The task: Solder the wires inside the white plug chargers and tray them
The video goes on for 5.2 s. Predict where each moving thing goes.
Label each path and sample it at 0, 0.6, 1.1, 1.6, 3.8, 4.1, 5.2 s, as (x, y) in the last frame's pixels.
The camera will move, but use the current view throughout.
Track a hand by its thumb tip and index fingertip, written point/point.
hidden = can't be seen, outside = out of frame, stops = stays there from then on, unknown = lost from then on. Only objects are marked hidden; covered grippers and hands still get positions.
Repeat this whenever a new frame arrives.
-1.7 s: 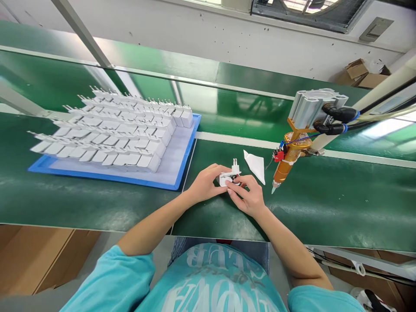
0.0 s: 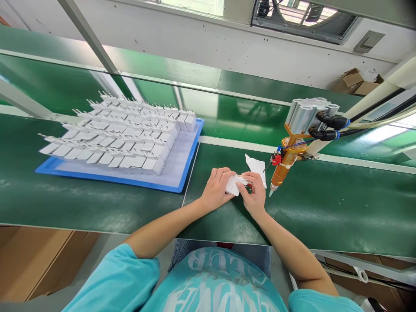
white plug charger: (235, 185) (235, 185) (239, 172) (186, 130) (179, 130) stops
white wiping tissue: (257, 168) (257, 168) (257, 168) (257, 168) (257, 168) (257, 168) (269, 161)
left hand: (236, 186)/(235, 175) (240, 189)/(237, 174) (212, 152)/(215, 144) (228, 174)/(229, 175) (223, 162)/(226, 161) (217, 159)/(219, 157) unknown
right hand: (238, 183)/(239, 179) (234, 184)/(235, 176) (245, 163)/(237, 162) (186, 124)/(191, 125) outside/(264, 306) (299, 158)/(287, 158) (273, 169)/(269, 163)

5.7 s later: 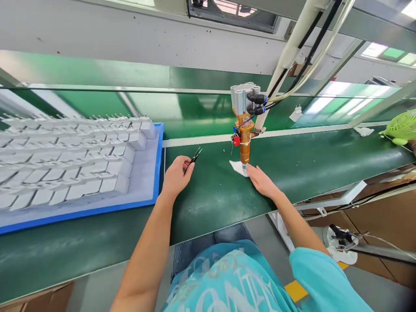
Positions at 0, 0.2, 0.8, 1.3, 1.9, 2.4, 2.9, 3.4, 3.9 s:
black tweezers: (192, 159) (191, 158) (51, 217) (51, 244) (23, 268) (56, 250) (121, 203) (127, 211) (143, 205)
white wiping tissue: (239, 168) (222, 227) (162, 292) (209, 151) (177, 160) (175, 205) (175, 265) (168, 210) (326, 176)
left hand: (192, 164)/(190, 165) (191, 163)/(188, 162) (67, 220)/(42, 221) (63, 247)/(44, 248) (38, 266)/(18, 270) (64, 255)/(47, 255) (120, 210)/(112, 206) (129, 215)/(121, 212) (147, 208)/(141, 206)
right hand: (251, 178)/(241, 171) (243, 223)/(228, 219) (180, 261)/(161, 269) (215, 163)/(206, 153) (190, 172)/(170, 168) (212, 209)/(191, 208) (202, 248)/(179, 254) (190, 217)/(180, 209) (312, 178)/(315, 169)

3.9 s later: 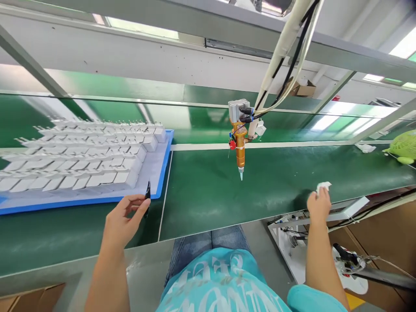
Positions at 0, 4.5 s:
black tweezers: (148, 198) (182, 179)
white wiping tissue: (323, 187) (255, 164)
left hand: (150, 201)/(145, 199) (161, 189)/(161, 178)
right hand: (310, 189)/(313, 181) (248, 140)/(250, 136)

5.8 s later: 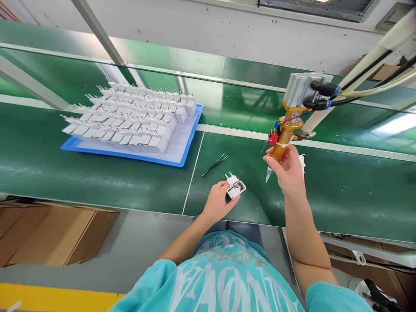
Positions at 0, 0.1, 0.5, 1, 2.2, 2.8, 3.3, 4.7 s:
white plug charger: (235, 187) (232, 187) (218, 197) (218, 198) hidden (224, 194) (211, 188) (192, 186)
orange pneumatic glue dispenser: (283, 141) (276, 141) (238, 153) (237, 156) (232, 158) (238, 155) (255, 153) (273, 150)
left hand: (237, 195)/(235, 188) (235, 196)/(233, 188) (222, 202)/(221, 193) (224, 204)/(222, 193) unknown
right hand: (266, 159)/(273, 147) (257, 157)/(266, 149) (208, 168)/(225, 160) (211, 169)/(222, 162) (196, 174)/(217, 166) (208, 171)/(218, 158) (230, 164)/(241, 157) (252, 156)/(259, 153)

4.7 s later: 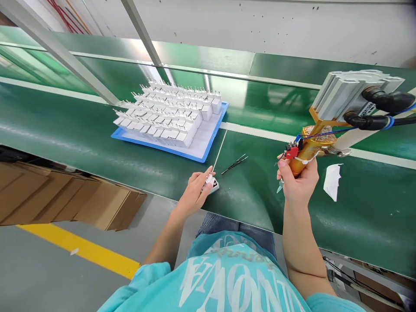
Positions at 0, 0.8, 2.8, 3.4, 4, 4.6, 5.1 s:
black tweezers: (234, 165) (234, 165) (234, 165) (243, 159) (227, 135) (218, 134) (181, 130)
white wiping tissue: (332, 181) (332, 181) (332, 181) (332, 181) (330, 187) (261, 182) (226, 151)
orange pneumatic glue dispenser: (304, 157) (309, 156) (318, 159) (318, 154) (325, 158) stops
left hand: (210, 184)/(216, 170) (215, 187)/(212, 177) (204, 127)/(202, 105) (242, 165)/(239, 159) (226, 142)/(229, 136) (222, 135)/(224, 130) (187, 125)/(186, 118)
right hand: (278, 161)/(287, 159) (282, 160)/(289, 158) (288, 163)/(290, 159) (330, 146)/(292, 151) (328, 157)/(329, 161) (250, 201)/(259, 183) (234, 168)/(226, 160)

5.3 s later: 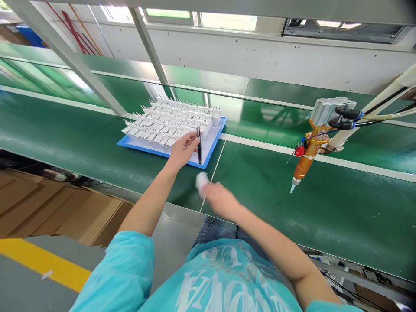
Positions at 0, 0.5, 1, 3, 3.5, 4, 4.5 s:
white plug charger: (390, 144) (390, 144) (390, 144) (390, 144) (390, 144) (293, 133) (252, 188)
black tweezers: (199, 146) (208, 149) (209, 157) (236, 168) (240, 161) stops
white wiping tissue: (202, 183) (180, 257) (194, 248) (294, 204) stops
left hand: (200, 138)/(200, 134) (209, 142)/(211, 138) (217, 150)/(218, 147) (230, 158)/(230, 156) (259, 139)/(260, 130) (265, 143)/(264, 137) (240, 199)/(237, 191)
right hand: (212, 202)/(203, 197) (191, 238)/(193, 239) (197, 243)/(204, 244) unknown

